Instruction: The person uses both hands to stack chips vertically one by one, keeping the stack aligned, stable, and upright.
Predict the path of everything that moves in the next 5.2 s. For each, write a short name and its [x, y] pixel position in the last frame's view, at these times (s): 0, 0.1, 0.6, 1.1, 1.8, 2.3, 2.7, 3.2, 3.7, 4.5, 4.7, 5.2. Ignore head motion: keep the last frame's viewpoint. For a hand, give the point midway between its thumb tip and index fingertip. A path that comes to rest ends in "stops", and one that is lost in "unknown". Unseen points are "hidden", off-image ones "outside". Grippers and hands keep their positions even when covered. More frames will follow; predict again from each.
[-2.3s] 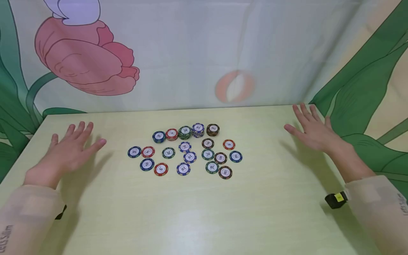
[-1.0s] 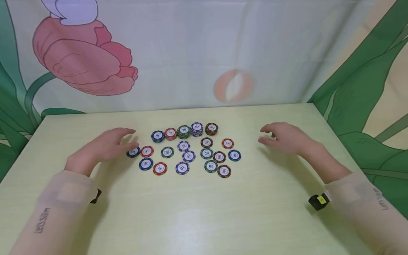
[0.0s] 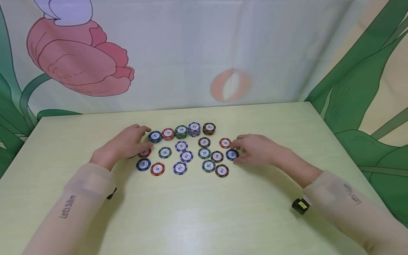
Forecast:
blue poker chip: [232, 154] [232, 154] [232, 154] [232, 154] [231, 153] [218, 145] [203, 142] [191, 140] [179, 137] [161, 133] [158, 134] [156, 133]
right hand: [225, 153] [224, 153] [223, 153] [223, 153] [225, 151] [213, 145] [200, 142] [189, 141] [179, 137] [162, 134] [161, 136] [159, 136]

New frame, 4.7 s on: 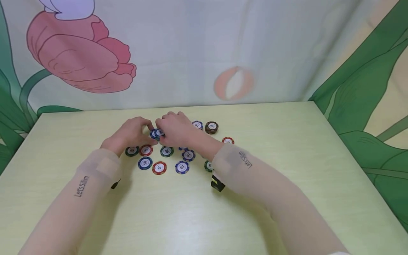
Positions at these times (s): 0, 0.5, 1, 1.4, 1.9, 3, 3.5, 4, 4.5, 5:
left hand: [157, 136] [157, 136] [157, 136] [157, 136] [157, 136] [160, 134] [164, 131] [170, 132] stops
right hand: [162, 134] [160, 134] [161, 133] [160, 134] [159, 134] [190, 129] [205, 128] [213, 136] [221, 141] [222, 143]

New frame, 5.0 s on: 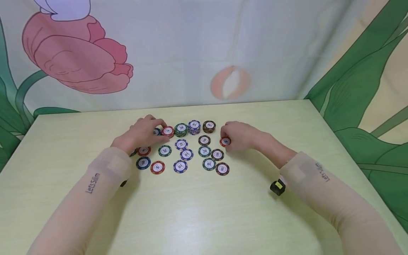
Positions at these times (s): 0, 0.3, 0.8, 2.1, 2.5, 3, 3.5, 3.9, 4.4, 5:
red poker chip: [225, 142] [223, 140] [207, 129] [168, 129] stops
left hand: [167, 133] [167, 133] [167, 133] [166, 132] [166, 132] [166, 132] [166, 133] [167, 132] [167, 130] [191, 138]
right hand: [220, 142] [218, 140] [201, 130] [168, 131] [167, 132] [167, 133] [190, 119] [205, 124] [204, 128] [205, 128]

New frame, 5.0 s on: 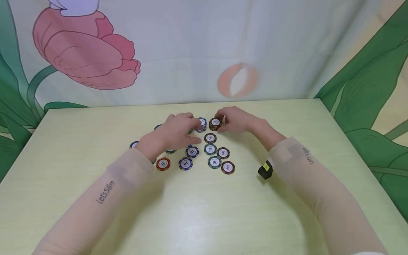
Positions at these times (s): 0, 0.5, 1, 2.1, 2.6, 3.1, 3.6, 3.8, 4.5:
brown poker chip: [228, 167] [228, 167] [227, 169] [223, 161] [209, 124] [212, 121] [214, 122] stops
left hand: [197, 135] [221, 165] [220, 168] [217, 159] [207, 126] [210, 120] [213, 120] [213, 121] [211, 128]

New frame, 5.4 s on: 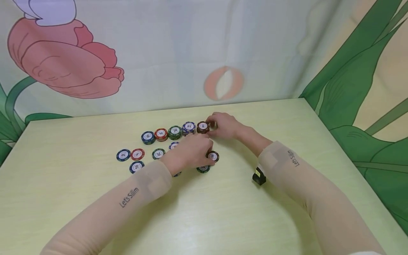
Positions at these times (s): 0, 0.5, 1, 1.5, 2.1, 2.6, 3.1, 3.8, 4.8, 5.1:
brown poker chip: [213, 157] [213, 155] [202, 139] [201, 127] stops
left hand: [205, 157] [205, 154] [196, 139] [195, 129] [197, 127] [196, 129] [196, 127] [195, 142] [189, 146] [189, 146]

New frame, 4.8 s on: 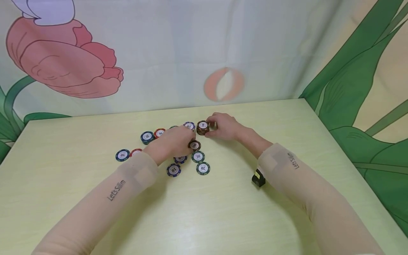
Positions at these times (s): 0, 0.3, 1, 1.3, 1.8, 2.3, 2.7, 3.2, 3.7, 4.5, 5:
brown poker chip: [194, 145] [195, 146] [195, 143] [197, 135] [199, 127] [201, 126] stops
left hand: [188, 146] [189, 146] [190, 144] [192, 137] [193, 129] [195, 127] [195, 129] [197, 127] [197, 127] [172, 129] [174, 131]

